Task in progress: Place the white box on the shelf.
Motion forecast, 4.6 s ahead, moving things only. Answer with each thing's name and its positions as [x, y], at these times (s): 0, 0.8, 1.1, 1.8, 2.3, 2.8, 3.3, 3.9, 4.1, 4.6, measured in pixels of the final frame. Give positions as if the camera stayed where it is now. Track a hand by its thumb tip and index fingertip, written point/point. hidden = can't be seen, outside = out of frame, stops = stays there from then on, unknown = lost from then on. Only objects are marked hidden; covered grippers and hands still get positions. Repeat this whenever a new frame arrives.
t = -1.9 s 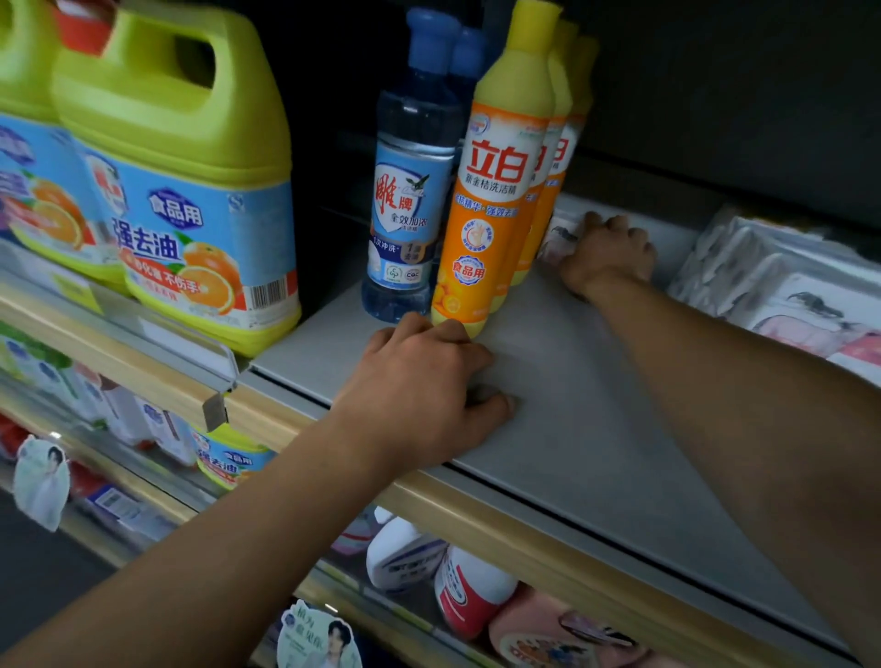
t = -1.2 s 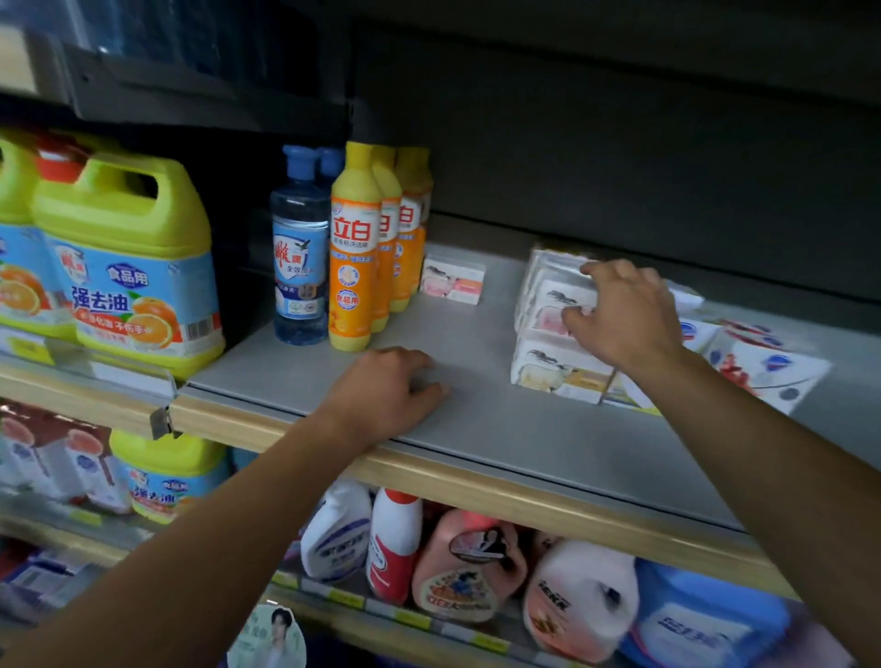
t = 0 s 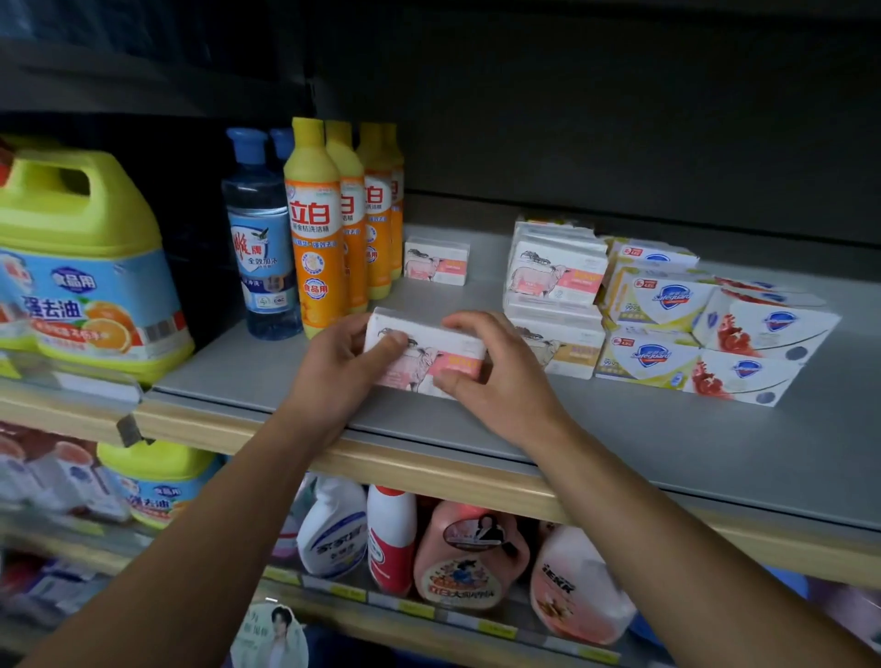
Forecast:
white and pink soap box: [424, 355] [438, 347] [427, 347] [424, 338] [426, 366] [435, 332] [439, 277] [441, 271] stops
white and yellow soap box: [562, 354] [562, 354] [562, 354] [562, 354] [562, 354] [562, 354] [562, 354] [562, 354] [562, 354] [561, 313]
left hand: [403, 335]/[411, 332] [399, 312]/[400, 357] [387, 313]/[397, 319] [389, 344]/[395, 309] [419, 351]/[410, 322] [444, 333]/[445, 288] [439, 274]/[442, 247] [448, 270]/[446, 239] [480, 261]/[488, 260] [510, 342]/[504, 326]
right hand: [435, 378]/[443, 320] [472, 324]/[458, 354] [446, 385]/[454, 320] [465, 356]/[466, 311] [446, 374]/[454, 330] [518, 329]/[525, 298] [514, 327]/[519, 296] [518, 328]/[519, 297] [523, 333]/[523, 297] [521, 340]/[519, 305]

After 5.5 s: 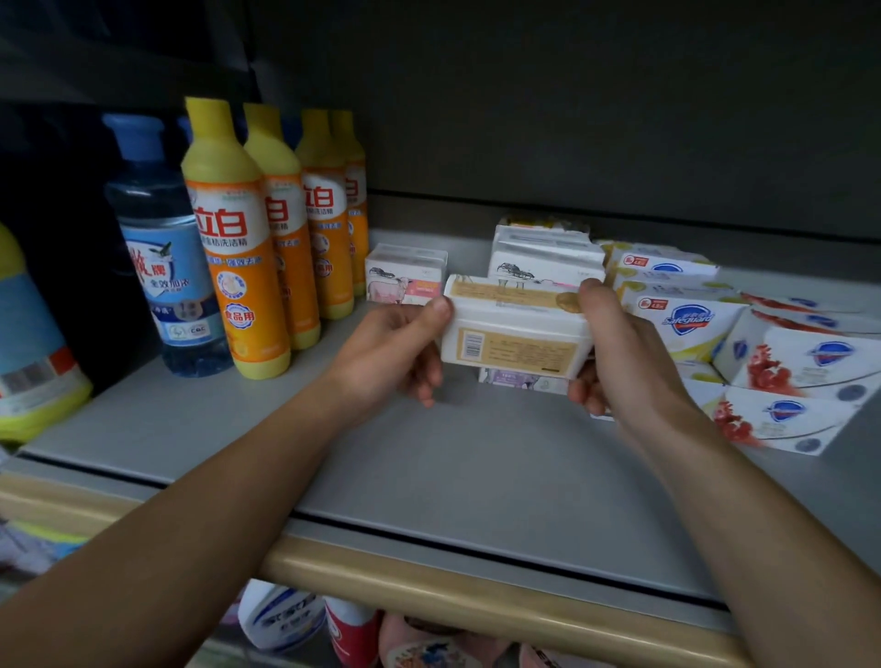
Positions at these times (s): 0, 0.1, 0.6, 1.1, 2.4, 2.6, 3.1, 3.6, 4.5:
white and yellow soap box: [516, 328] [512, 322] [473, 309] [470, 305] [423, 340] [421, 329] [412, 291] [394, 284] [394, 284]
white and purple soap box: [526, 376] [526, 376] [526, 376] [526, 376] [526, 376] [526, 376] [526, 376] [533, 352] [468, 326]
left hand: [452, 296]/[461, 345] [451, 291]/[460, 333] [435, 309]/[438, 262] [436, 307]/[446, 265] [426, 332]/[428, 287] [425, 322]/[437, 286] [401, 294]/[416, 267] [485, 344]/[481, 337] [428, 280]/[447, 312]
right hand: [586, 287]/[542, 349] [574, 291]/[539, 343] [516, 328]/[534, 268] [528, 332]/[516, 288] [499, 370]/[505, 321] [498, 373]/[504, 323] [492, 373]/[498, 317] [519, 359]/[528, 311] [506, 360]/[509, 292]

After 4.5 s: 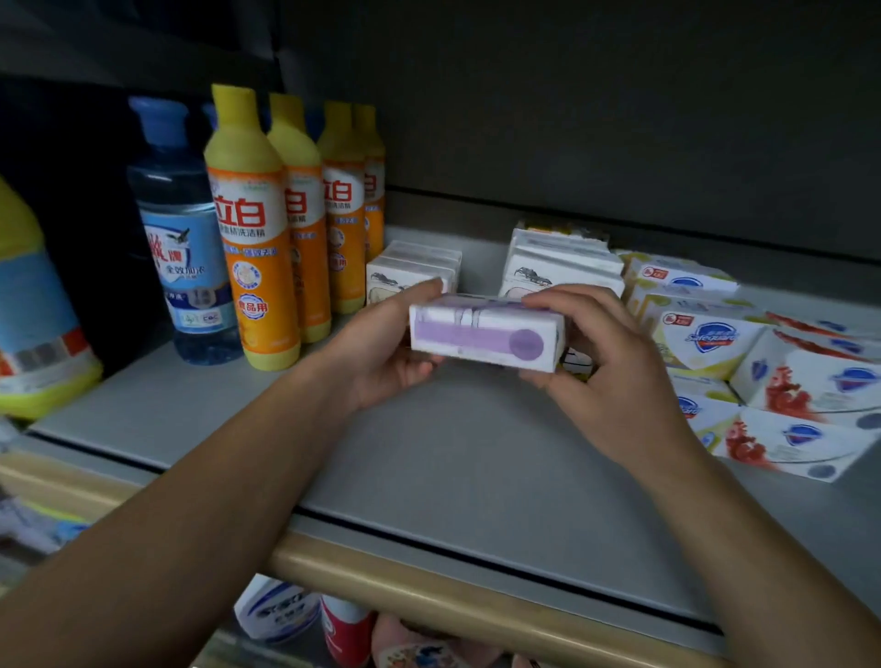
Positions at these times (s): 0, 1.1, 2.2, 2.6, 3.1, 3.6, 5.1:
white and purple soap box: [486, 332] [506, 329] [477, 357] [432, 362] [426, 327] [421, 302] [392, 287]
white and pink soap box: [562, 278] [562, 278] [562, 278] [562, 278] [562, 278] [562, 278] [480, 334]
left hand: [443, 281]/[461, 314] [468, 317]/[475, 270] [465, 357]/[470, 307] [412, 352]/[416, 303] [412, 327]/[427, 286] [403, 306]/[415, 270] [432, 287]/[443, 299]
right hand: [519, 366]/[527, 298] [536, 335]/[560, 280] [502, 367]/[517, 317] [467, 409]/[486, 347] [469, 413]/[486, 377] [466, 413]/[481, 376] [502, 364]/[518, 312]

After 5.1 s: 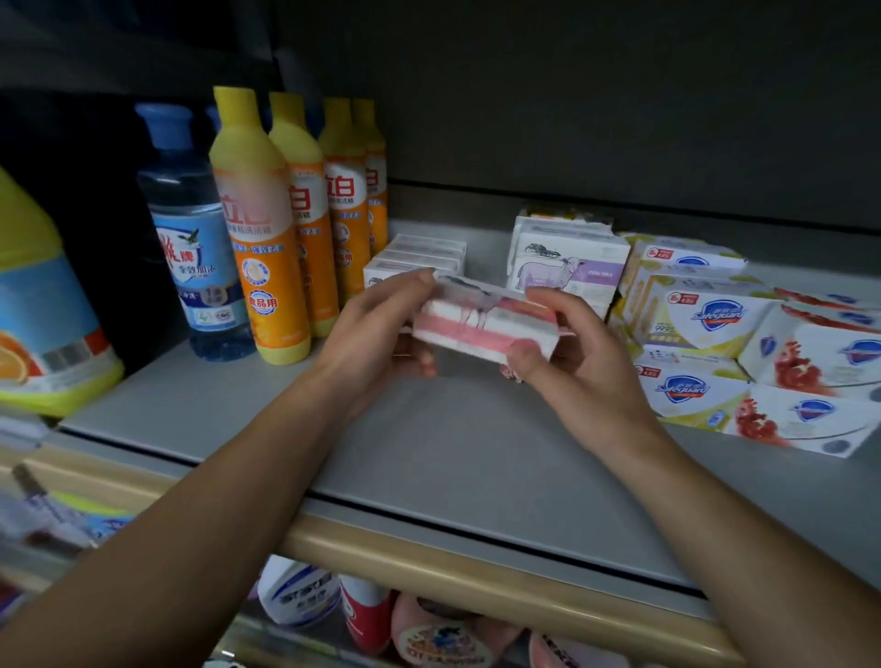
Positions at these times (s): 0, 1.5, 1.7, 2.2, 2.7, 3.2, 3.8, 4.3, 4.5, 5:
white and pink soap box: [485, 320] [464, 317] [464, 319] [469, 352] [468, 374] [409, 326] [411, 309] [396, 303] stops
yellow wrapped soap bar: [565, 346] [565, 346] [565, 346] [565, 346] [565, 346] [543, 352] [529, 357] [503, 367] [493, 364] [504, 322]
left hand: [436, 276]/[448, 287] [415, 283]/[438, 264] [418, 283]/[441, 271] [450, 314]/[452, 304] [486, 359]/[477, 307] [415, 325]/[422, 281] [421, 306]/[428, 262] [487, 395]/[497, 340] [482, 369]/[485, 337] [471, 332]/[471, 308]
right hand: [507, 348]/[522, 297] [505, 349]/[505, 295] [507, 356]/[507, 295] [501, 368]/[510, 320] [516, 347]/[516, 319] [512, 362]/[513, 331] [500, 372]/[492, 337] [518, 381]/[508, 332] [499, 406]/[494, 341] [520, 342]/[522, 303]

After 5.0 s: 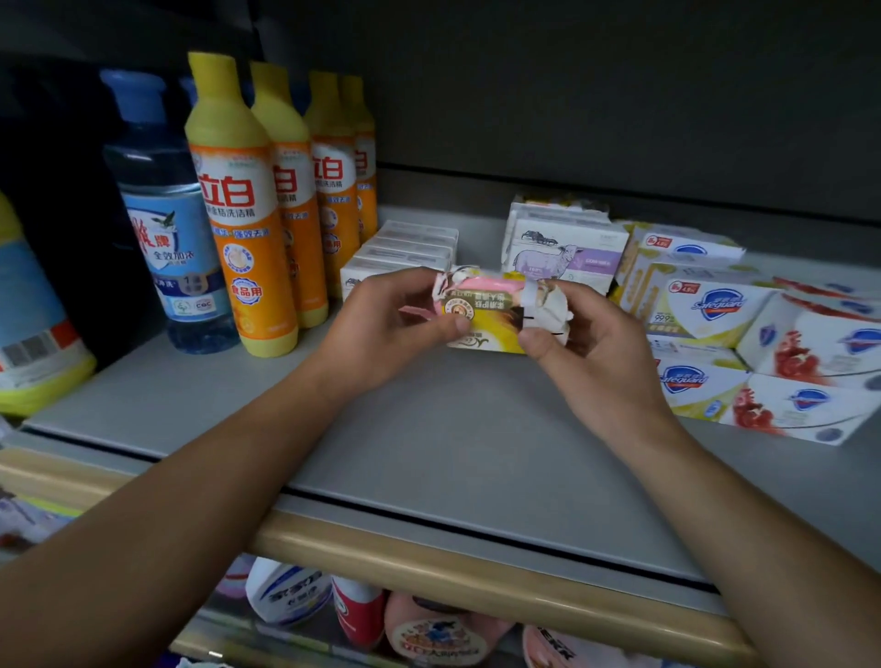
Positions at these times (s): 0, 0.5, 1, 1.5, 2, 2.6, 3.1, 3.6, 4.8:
yellow wrapped soap bar: [501, 311] [510, 317] outside outside outside outside outside outside hidden
white and purple soap box: [566, 251] [566, 251] [566, 251] [566, 251] [566, 251] [566, 251] [566, 252] [561, 279] [482, 332]
left hand: [468, 322]/[467, 297] [486, 309]/[489, 320] [730, 481]/[689, 448] [753, 525]/[698, 447] [690, 473]/[690, 439] [466, 302]/[460, 272] [536, 265]/[526, 205] [521, 294]/[517, 235] [430, 308]/[416, 358]
right hand: [519, 332]/[522, 292] [509, 376]/[506, 278] outside outside outside [499, 418]/[516, 381] [502, 414]/[512, 368] [501, 418]/[512, 373] [547, 288]/[503, 350]

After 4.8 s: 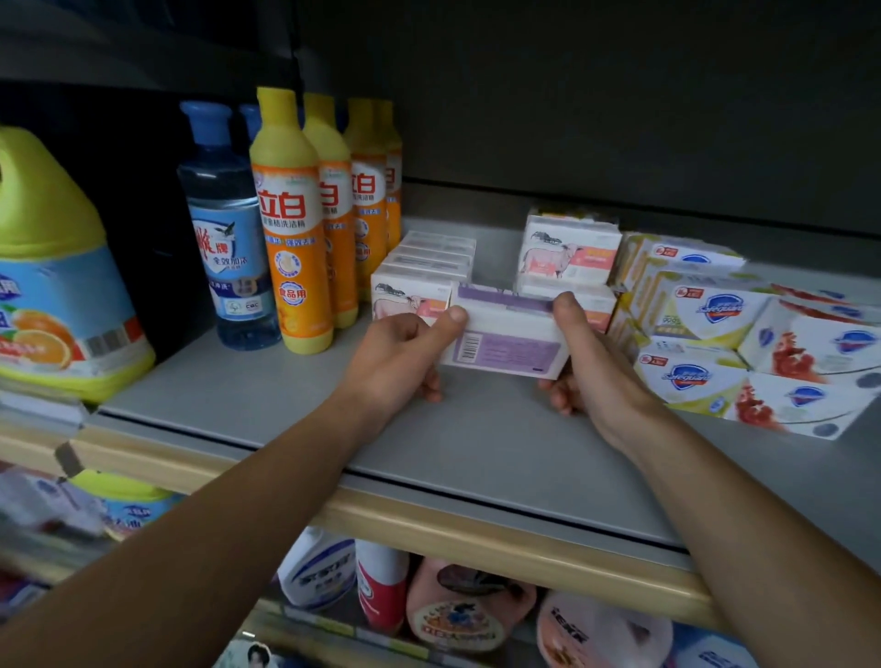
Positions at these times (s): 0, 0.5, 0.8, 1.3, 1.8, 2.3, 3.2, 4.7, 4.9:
white and purple soap box: [507, 332] [488, 325] [492, 343] [476, 337] [490, 336] [474, 370] [419, 316] [421, 324] [421, 324]
white and pink soap box: [578, 304] [578, 304] [578, 304] [578, 304] [578, 304] [578, 304] [578, 304] [509, 293] [488, 292]
left hand: [462, 309]/[444, 356] [445, 293]/[447, 306] [449, 329]/[451, 303] [450, 327]/[448, 310] [463, 336]/[461, 313] [482, 375]/[468, 317] [419, 317]/[421, 273] [440, 298]/[430, 249] [469, 303]/[456, 246]
right hand: [566, 293]/[523, 349] [512, 348]/[531, 282] [519, 334]/[515, 319] [503, 374]/[500, 318] [511, 355]/[514, 314] [499, 377]/[490, 331] [482, 392]/[489, 353] [520, 302]/[514, 258] [507, 303]/[498, 258]

